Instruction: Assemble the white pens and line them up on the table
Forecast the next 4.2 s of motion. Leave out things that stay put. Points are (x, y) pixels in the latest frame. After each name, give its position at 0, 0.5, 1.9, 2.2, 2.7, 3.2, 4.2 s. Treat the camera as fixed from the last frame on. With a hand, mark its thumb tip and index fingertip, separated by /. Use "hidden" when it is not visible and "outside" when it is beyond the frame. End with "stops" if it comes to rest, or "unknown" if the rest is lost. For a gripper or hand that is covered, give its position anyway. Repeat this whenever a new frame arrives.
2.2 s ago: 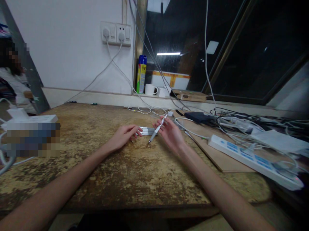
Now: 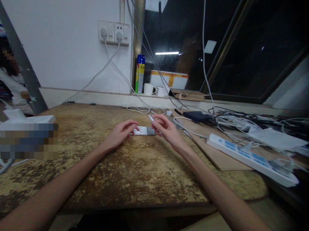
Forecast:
white pen with grey grip: (155, 124) (143, 134) (142, 151) stops
left hand: (137, 126)/(140, 126) (140, 132)/(141, 135) (134, 142)/(133, 144) (134, 149)/(133, 149) (136, 139)/(135, 140) (138, 142)/(140, 137) (138, 133)/(140, 135)
right hand: (153, 123)/(152, 119) (147, 134)/(145, 135) (154, 137)/(152, 136) (156, 136)/(152, 134) (154, 137)/(152, 136) (148, 136)/(147, 135) (149, 134)/(148, 140)

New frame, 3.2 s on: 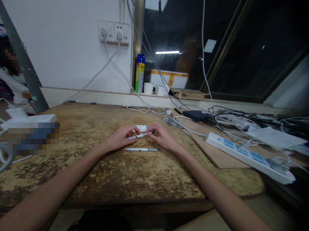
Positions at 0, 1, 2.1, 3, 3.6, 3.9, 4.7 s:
white pen with grey grip: (140, 136) (142, 132) (141, 132) (140, 133) (139, 132) (137, 130) (131, 127)
left hand: (138, 140)/(140, 135) (138, 132)/(140, 133) (138, 131)/(139, 135) (138, 132)/(135, 139) (136, 130)/(134, 139) (136, 130)/(139, 131) (132, 128)/(140, 126)
right hand: (148, 134)/(147, 134) (149, 133)/(148, 139) (143, 135)/(144, 133) (144, 135)/(145, 136) (146, 135)/(146, 132) (149, 130)/(148, 127) (157, 123)/(156, 122)

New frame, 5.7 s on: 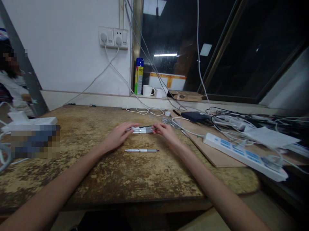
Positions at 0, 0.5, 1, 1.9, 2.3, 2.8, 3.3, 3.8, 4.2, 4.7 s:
thin ink refill: (146, 126) (151, 120) (149, 120) (151, 120) (151, 120) (152, 122) (151, 122) (150, 123) (146, 125) (144, 127)
right hand: (153, 123)/(152, 128) (158, 119)/(156, 123) (156, 121)/(155, 122) (158, 119)/(157, 124) (159, 118)/(158, 127) (161, 117)/(159, 128) (161, 117)/(159, 128) (160, 118)/(158, 129) (154, 122)/(154, 130) (148, 128)/(148, 128)

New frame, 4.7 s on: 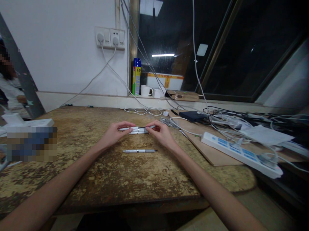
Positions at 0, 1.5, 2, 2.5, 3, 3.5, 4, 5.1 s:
white pen with grey grip: (130, 128) (128, 127) (129, 127) (133, 128) (137, 130) stops
right hand: (146, 128)/(146, 128) (154, 122)/(151, 122) (153, 122)/(151, 122) (147, 126)/(146, 125) (144, 130)/(143, 128) (144, 131)/(141, 129) (145, 129)/(142, 129) (145, 129)/(141, 132)

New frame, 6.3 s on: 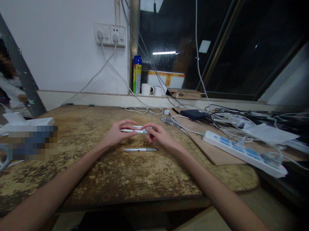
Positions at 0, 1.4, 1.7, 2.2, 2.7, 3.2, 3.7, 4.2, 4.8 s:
white pen with grey grip: (138, 131) (161, 126) (161, 126) (161, 126) (161, 125) (161, 126) (161, 125) (161, 125) (139, 130)
left hand: (137, 134)/(138, 125) (132, 124)/(136, 130) (131, 124)/(136, 130) (132, 125)/(136, 131) (133, 126)/(137, 132) (133, 127)/(138, 132) (133, 127)/(138, 132) (134, 127)/(138, 132) (139, 133)/(141, 127)
right hand: (145, 129)/(140, 130) (170, 110)/(168, 116) (170, 111)/(169, 116) (170, 111)/(169, 114) (170, 110)/(169, 114) (171, 110)/(168, 114) (172, 109)/(169, 113) (169, 110)/(169, 114) (143, 131)/(144, 132)

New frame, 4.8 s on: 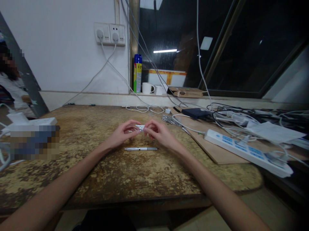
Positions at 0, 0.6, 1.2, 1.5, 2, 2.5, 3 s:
white pen with grey grip: (140, 130) (140, 129) (141, 130) (141, 133) (140, 143) (141, 146) (141, 146)
left hand: (140, 133)/(141, 127) (131, 125)/(131, 127) (134, 131)/(134, 130) (134, 134)/(135, 133) (130, 145)/(132, 145) (132, 141)/(130, 144) (127, 132)/(131, 133)
right hand: (144, 130)/(145, 131) (149, 129)/(148, 131) (150, 128)/(153, 134) (149, 132)/(153, 138) (146, 144)/(147, 147) (151, 132)/(153, 138) (155, 133)/(152, 131)

